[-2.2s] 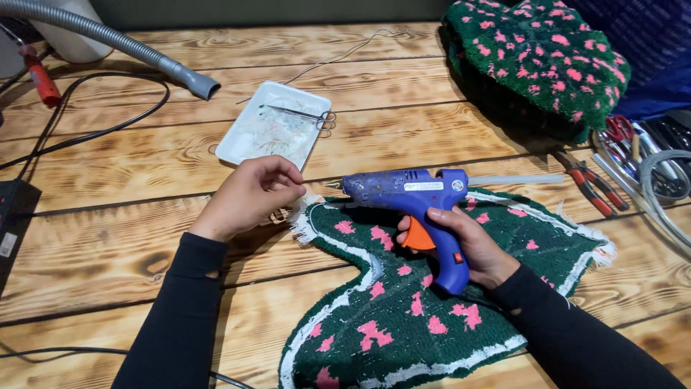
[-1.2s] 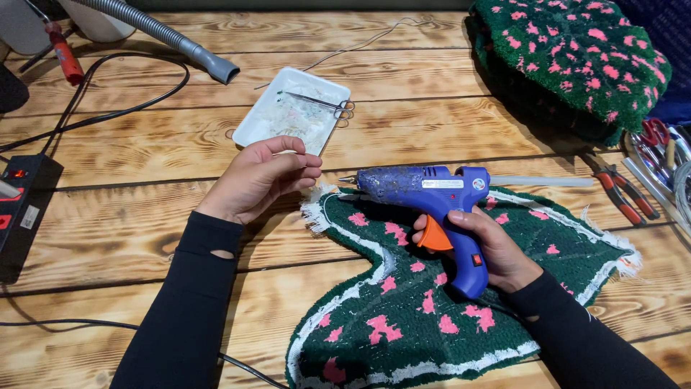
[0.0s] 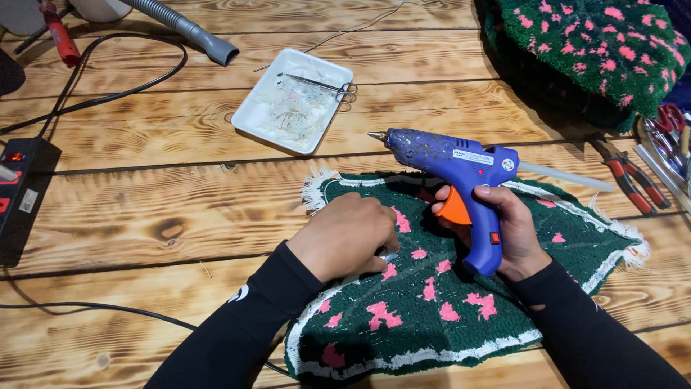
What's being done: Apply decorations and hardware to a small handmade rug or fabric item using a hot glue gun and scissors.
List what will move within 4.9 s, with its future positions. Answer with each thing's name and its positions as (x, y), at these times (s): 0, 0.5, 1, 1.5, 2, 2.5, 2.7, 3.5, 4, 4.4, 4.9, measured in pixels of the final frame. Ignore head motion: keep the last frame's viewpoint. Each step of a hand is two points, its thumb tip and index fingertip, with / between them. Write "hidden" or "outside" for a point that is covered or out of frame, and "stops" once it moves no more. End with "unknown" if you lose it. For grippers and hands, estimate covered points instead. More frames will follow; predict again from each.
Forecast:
left hand: (377, 270)/(380, 253) (386, 265)/(383, 254) (383, 257)/(382, 246) (382, 246)/(382, 244) (383, 245)/(379, 240) (339, 184)/(337, 181) (308, 166)/(304, 156) (322, 196)/(318, 159) (321, 196)/(310, 168) (320, 197)/(299, 173) (322, 197)/(308, 175)

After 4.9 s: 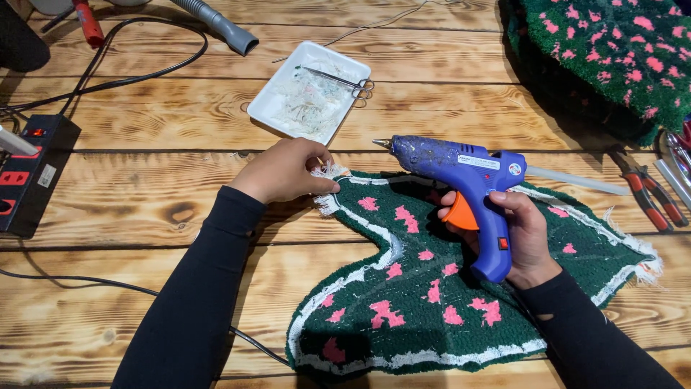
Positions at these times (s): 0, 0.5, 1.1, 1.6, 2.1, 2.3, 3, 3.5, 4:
left hand: (338, 192)/(325, 169) (337, 191)/(318, 173) (326, 166)/(319, 167) (338, 162)/(340, 147) (352, 187)/(355, 173) (357, 202)/(359, 197) (353, 173)/(349, 171) (302, 125)/(299, 126) (302, 124)/(304, 122)
right hand: (494, 192)/(451, 188) (493, 192)/(449, 187) (486, 194)/(446, 193) (486, 193)/(446, 193) (490, 192)/(449, 188) (495, 191)/(451, 185) (507, 186)/(454, 184) stops

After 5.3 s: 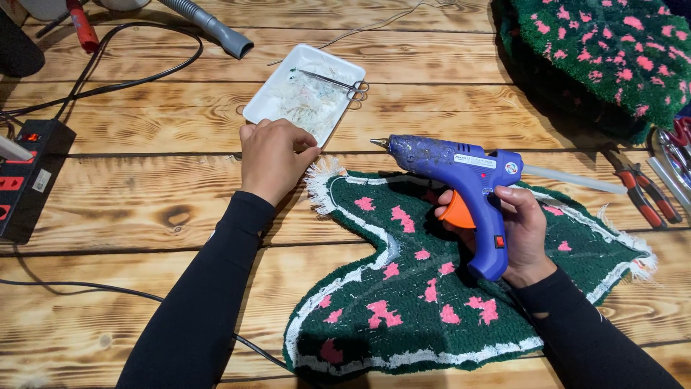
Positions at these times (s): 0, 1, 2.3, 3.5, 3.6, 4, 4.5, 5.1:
left hand: (317, 151)/(310, 149) (211, 143)/(208, 135) (195, 266)/(200, 255) (164, 284)/(158, 260) (163, 285)/(156, 262) (168, 274)/(160, 251) (150, 276)/(141, 243) (196, 162)/(183, 135)

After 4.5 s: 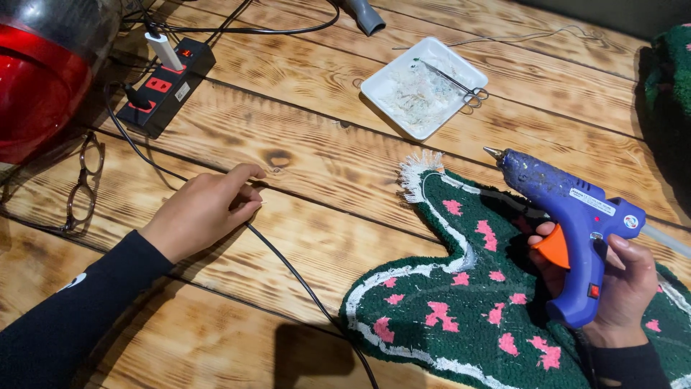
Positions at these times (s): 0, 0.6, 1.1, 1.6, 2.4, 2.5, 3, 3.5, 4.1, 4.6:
left hand: (256, 203)/(258, 174) (321, 121)/(319, 94) (338, 116)/(340, 94) (341, 119)/(349, 94) (407, 57)/(406, 56) (407, 48)/(406, 49) (446, 94)/(441, 92) (435, 111)/(430, 106) (443, 111)/(441, 102) (444, 110)/(441, 103)
right hand: (614, 234)/(555, 221) (614, 233)/(556, 217) (612, 230)/(553, 217) (611, 231)/(554, 215) (608, 237)/(544, 217) (609, 236)/(544, 219) (603, 235)/(541, 215) (601, 235)/(536, 219) (602, 234)/(538, 214) (595, 224)/(531, 214)

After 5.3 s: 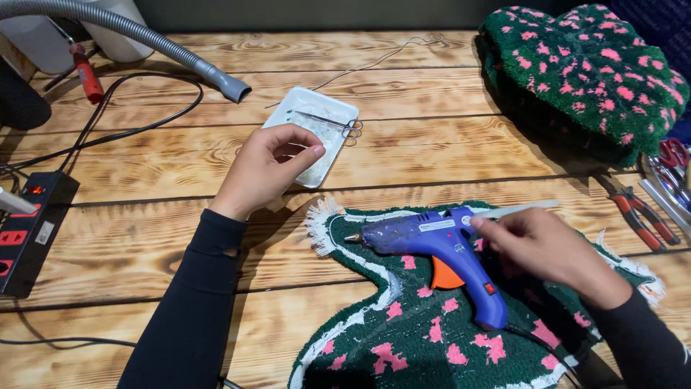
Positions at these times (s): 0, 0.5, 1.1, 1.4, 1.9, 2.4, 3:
left hand: (320, 152)/(320, 150) (316, 156)/(316, 154) (308, 150)/(304, 151) (305, 143)/(301, 144) (304, 142)/(301, 143) (322, 141)/(321, 137) (352, 155)/(355, 148)
right hand: (471, 221)/(494, 256) (497, 138)/(503, 134) (348, 128)/(354, 138) (332, 132)/(337, 137) (334, 134)/(334, 133) (352, 137)/(345, 144) (376, 167)/(368, 167)

